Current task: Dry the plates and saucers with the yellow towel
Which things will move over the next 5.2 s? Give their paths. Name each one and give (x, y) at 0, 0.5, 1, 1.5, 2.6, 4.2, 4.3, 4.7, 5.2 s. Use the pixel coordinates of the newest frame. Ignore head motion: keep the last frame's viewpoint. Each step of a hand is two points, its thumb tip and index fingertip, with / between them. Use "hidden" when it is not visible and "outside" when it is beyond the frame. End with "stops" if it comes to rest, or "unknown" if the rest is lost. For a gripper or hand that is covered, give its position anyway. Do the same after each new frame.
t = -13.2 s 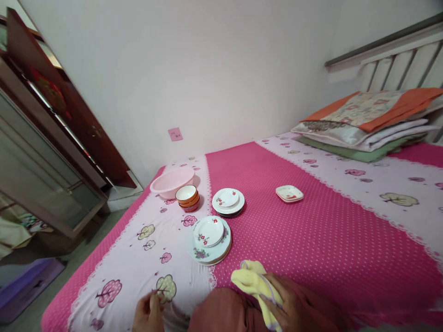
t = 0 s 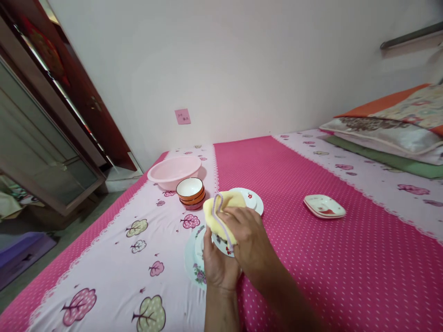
yellow towel with purple trim: (221, 213) (236, 218) (225, 257) (226, 216) (252, 235) (240, 216) (237, 225) (226, 254) (218, 231)
white saucer with red flowers: (224, 243) (217, 228) (215, 222) hidden (227, 222) (219, 219) stops
left hand: (211, 225)/(222, 212) (199, 225)/(211, 210) (197, 226)/(216, 215) unknown
right hand: (228, 227)/(214, 216) (239, 227)/(232, 230) (242, 264)/(222, 265) (232, 229)/(218, 222) (241, 208)/(238, 203) (248, 225)/(235, 208) (245, 232)/(231, 219) (232, 254)/(218, 251) (223, 236)/(210, 231)

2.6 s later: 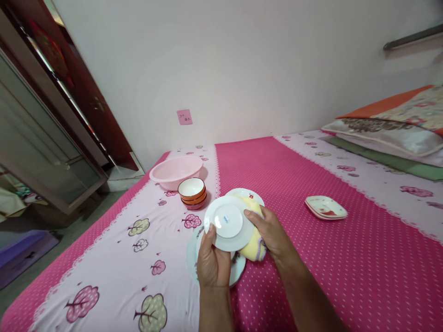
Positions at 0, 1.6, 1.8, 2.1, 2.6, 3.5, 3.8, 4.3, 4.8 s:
yellow towel with purple trim: (253, 235) (241, 216) (239, 225) (228, 254) (220, 231) (247, 223) (232, 241) (219, 243) (235, 215)
white saucer with red flowers: (228, 222) (221, 219) (219, 220) (218, 217) (220, 218) (224, 220) (217, 218) (220, 210) (231, 238)
left hand: (214, 222)/(212, 210) (202, 224)/(215, 206) (199, 223)/(211, 206) (201, 226)/(221, 218) unknown
right hand: (243, 208)/(239, 203) (249, 225)/(236, 208) (247, 232)/(233, 219) (234, 253)/(220, 250) (225, 235)/(212, 230) (251, 228)/(240, 219) (238, 243)/(230, 248) (223, 250)/(215, 253) (247, 225)/(231, 210)

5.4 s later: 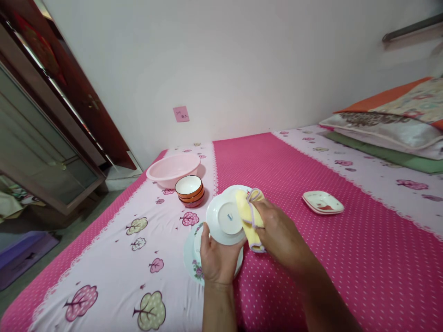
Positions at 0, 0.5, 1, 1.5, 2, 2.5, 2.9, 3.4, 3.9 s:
yellow towel with purple trim: (250, 215) (227, 247) (217, 224) (245, 208) (234, 219) (226, 242) (216, 252) (231, 214) (243, 213)
white saucer with red flowers: (228, 218) (213, 216) (221, 218) (231, 220) (217, 218) (214, 210) (228, 210) (226, 213) (223, 217)
left hand: (208, 220)/(219, 206) (198, 224)/(214, 212) unknown
right hand: (256, 220)/(244, 210) (232, 244)/(227, 258) (219, 230)/(209, 221) (257, 219)/(242, 206) (243, 228)/(230, 218) (235, 246)/(217, 242) (223, 252)/(209, 253) (241, 222)/(226, 204) (252, 220)/(238, 204)

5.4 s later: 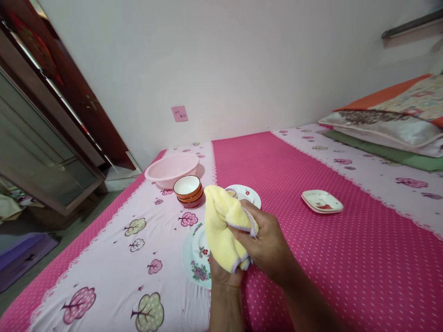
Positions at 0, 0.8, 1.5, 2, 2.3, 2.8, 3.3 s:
yellow towel with purple trim: (226, 226) (238, 215) (249, 210) (229, 218) (243, 212) (252, 215) (248, 216)
white saucer with red flowers: hidden (220, 219) (219, 217) (217, 209) (225, 213) (228, 213) (214, 212)
left hand: (224, 227)/(224, 215) (205, 221)/(217, 207) (201, 220)/(214, 207) (223, 219)/(221, 204) (228, 221)/(216, 204) (216, 219)/(213, 218) (207, 225)/(204, 223)
right hand: (232, 226)/(226, 220) (245, 217)/(234, 204) (249, 212)/(248, 204) (221, 222)/(223, 206) (233, 210)/(235, 200) (243, 204)/(243, 200) (247, 200)/(250, 199)

